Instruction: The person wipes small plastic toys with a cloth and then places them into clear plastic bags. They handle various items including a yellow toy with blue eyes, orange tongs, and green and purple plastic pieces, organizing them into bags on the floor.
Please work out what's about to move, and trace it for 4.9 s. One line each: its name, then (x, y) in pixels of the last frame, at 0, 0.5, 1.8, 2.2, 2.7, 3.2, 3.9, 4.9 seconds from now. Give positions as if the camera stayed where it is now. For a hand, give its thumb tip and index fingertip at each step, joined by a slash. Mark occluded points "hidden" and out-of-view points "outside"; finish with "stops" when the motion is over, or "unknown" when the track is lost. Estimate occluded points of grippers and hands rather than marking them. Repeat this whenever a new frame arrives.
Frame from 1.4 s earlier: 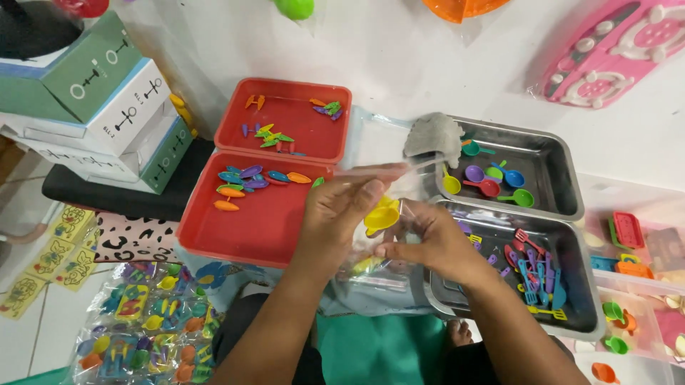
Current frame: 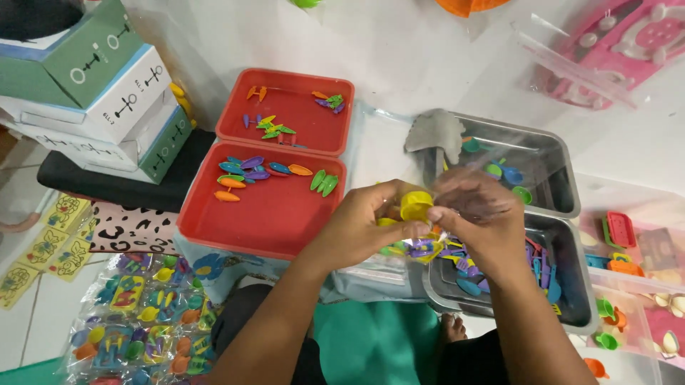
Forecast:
clear plastic bag of small toys: (420, 219) (400, 190) (430, 215) (454, 216) (455, 215) (447, 195) (441, 176) (436, 176)
yellow toy frying pan: hidden hidden (649, 175) (564, 170) (535, 195) (453, 201) (448, 206) (446, 201)
left hand: (421, 234)/(425, 199) (409, 192)/(400, 175) (428, 238)/(429, 219) (439, 245)/(440, 226) (441, 246)/(444, 226) (441, 220)/(443, 199) (409, 182)/(427, 169) (402, 177)/(391, 141)
right hand: (430, 213)/(439, 191) (469, 174)/(462, 155) outside (593, 179)/(616, 163) (563, 182)/(563, 167) (495, 190)/(510, 158) (472, 189)/(461, 183) (470, 192)/(496, 155)

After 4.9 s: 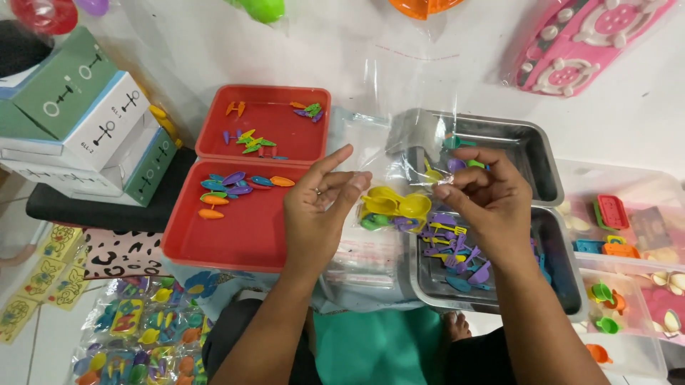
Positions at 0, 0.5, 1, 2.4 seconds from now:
clear plastic bag of small toys: (400, 180) (397, 190) (397, 200) (411, 191)
yellow toy frying pan: (412, 204) (410, 200) (410, 201) (430, 183)
left hand: (361, 184)/(350, 149) (361, 185)/(353, 153) (370, 191)/(371, 179) (399, 218)/(404, 195)
right hand: (438, 192)/(461, 153) (441, 189)/(460, 157) (437, 188)/(442, 172) (564, 157)/(466, 163)

